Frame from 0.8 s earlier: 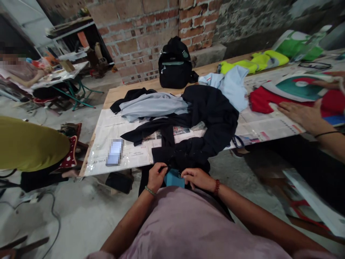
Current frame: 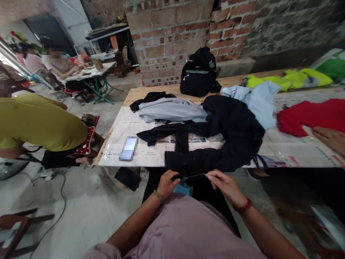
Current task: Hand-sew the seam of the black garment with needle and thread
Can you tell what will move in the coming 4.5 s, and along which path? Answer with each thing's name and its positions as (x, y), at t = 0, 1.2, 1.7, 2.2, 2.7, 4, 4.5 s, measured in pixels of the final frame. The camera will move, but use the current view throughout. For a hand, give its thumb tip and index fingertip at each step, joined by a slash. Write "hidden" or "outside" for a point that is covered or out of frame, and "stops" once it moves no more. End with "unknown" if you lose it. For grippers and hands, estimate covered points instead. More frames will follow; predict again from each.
sewing needle with thread: (204, 174) (183, 178) (182, 177) (182, 176) (182, 177) (182, 177) (183, 174)
right hand: (208, 175)/(206, 177) (186, 181)/(183, 183) (185, 180)/(182, 182) (186, 180)/(183, 182) (185, 181)/(183, 184) (184, 179)/(183, 183) (184, 178)/(181, 177)

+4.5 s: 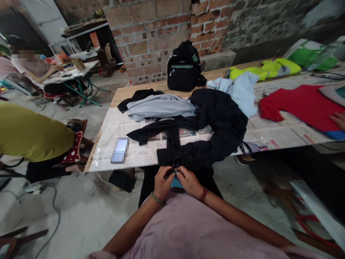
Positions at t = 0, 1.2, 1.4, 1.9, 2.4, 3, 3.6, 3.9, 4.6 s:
sewing needle with thread: (176, 170) (176, 170) (177, 167) (175, 166) (177, 164) (185, 154) (179, 161) (176, 169) (175, 171)
right hand: (176, 173)/(174, 173) (177, 169)/(177, 169) (178, 164)/(179, 166) (176, 164)/(177, 164) (176, 160)/(178, 162) (190, 144)/(191, 146) (181, 161)/(179, 161) (179, 168)/(176, 171) (178, 170)/(176, 173)

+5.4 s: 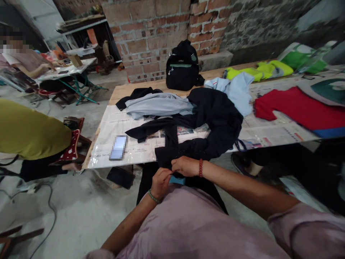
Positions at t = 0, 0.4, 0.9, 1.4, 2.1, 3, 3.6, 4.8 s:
sewing needle with thread: (172, 170) (172, 163) (173, 164) (171, 165) (176, 165) (177, 173) (179, 174) (181, 173)
left hand: (170, 174)/(174, 173) (171, 172)/(173, 171) (171, 172)/(174, 171) (170, 170)/(172, 168) (172, 169)/(170, 165) (173, 173)/(176, 163) (173, 173)/(174, 162) (176, 164)/(174, 168)
right hand: (176, 170)/(175, 175) (175, 164)/(173, 163) (174, 162)/(175, 164) (174, 163)/(171, 165) (182, 172)/(175, 164) (177, 174)/(179, 174) (182, 178)/(182, 178) (182, 175)/(182, 179)

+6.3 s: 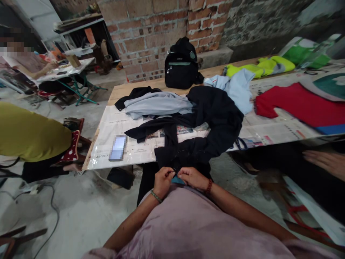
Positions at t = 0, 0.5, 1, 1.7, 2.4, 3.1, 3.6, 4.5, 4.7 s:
sewing needle with thread: (177, 174) (182, 166) (186, 154) (184, 141) (180, 155) (175, 163) stops
left hand: (172, 173)/(173, 172) (164, 167)/(164, 166) (168, 161)/(166, 159) (167, 140)/(166, 135) (167, 159)/(166, 156) (168, 162)/(167, 159) (170, 163)/(168, 158) (172, 164)/(171, 161) (172, 164)/(172, 162)
right hand: (179, 176)/(180, 179) (187, 167)/(185, 169) (190, 153)/(191, 155) (186, 138)/(187, 140) (186, 149)/(188, 153) (177, 163)/(175, 164) (178, 164)/(176, 165) (176, 165)/(176, 168) (176, 165)/(176, 168)

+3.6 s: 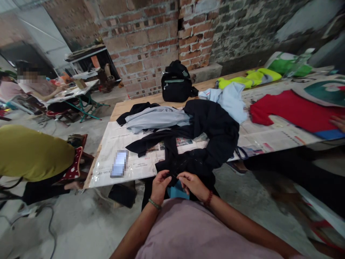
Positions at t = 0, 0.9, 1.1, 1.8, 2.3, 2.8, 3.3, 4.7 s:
sewing needle with thread: (177, 177) (176, 178) (176, 178) (177, 178) (176, 179) (179, 163) (176, 175) (181, 167)
left hand: (171, 177)/(169, 172) (173, 178)/(173, 175) (174, 179)/(174, 176) (175, 181)/(177, 179) (174, 180)/(175, 178) (174, 181)/(178, 180) (173, 179)/(178, 176) (174, 173)/(177, 169)
right hand: (180, 178)/(177, 179) (177, 179)/(178, 182) (177, 179)/(178, 183) (178, 178)/(179, 184) (177, 180)/(179, 183) (182, 166)/(178, 166) (177, 175)/(176, 175) (179, 164)/(181, 163)

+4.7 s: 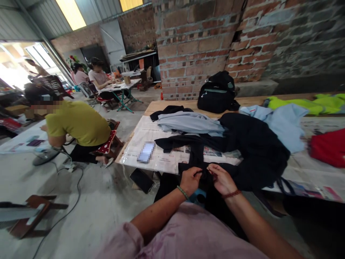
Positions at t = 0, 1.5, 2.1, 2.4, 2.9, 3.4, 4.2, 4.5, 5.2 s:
black garment: (252, 155) (260, 156) (258, 149) (254, 153) (256, 153) (259, 154) (222, 142) (215, 140) (213, 144)
sewing needle with thread: (208, 170) (211, 163) (217, 130) (206, 162) (199, 173) (194, 174) (195, 174) stops
left hand: (200, 173)/(204, 171) (201, 171)/(199, 171) (197, 133)/(201, 131) (184, 168)/(191, 167) (199, 174)/(203, 178) (195, 176)/(195, 177) (197, 175)/(196, 177) (195, 173)/(194, 175) (198, 174)/(197, 176)
right hand: (208, 167)/(209, 166) (213, 164)/(210, 163) (230, 125)/(227, 127) (211, 159)/(210, 161) (205, 178)/(202, 176) (248, 172)/(245, 166) unknown

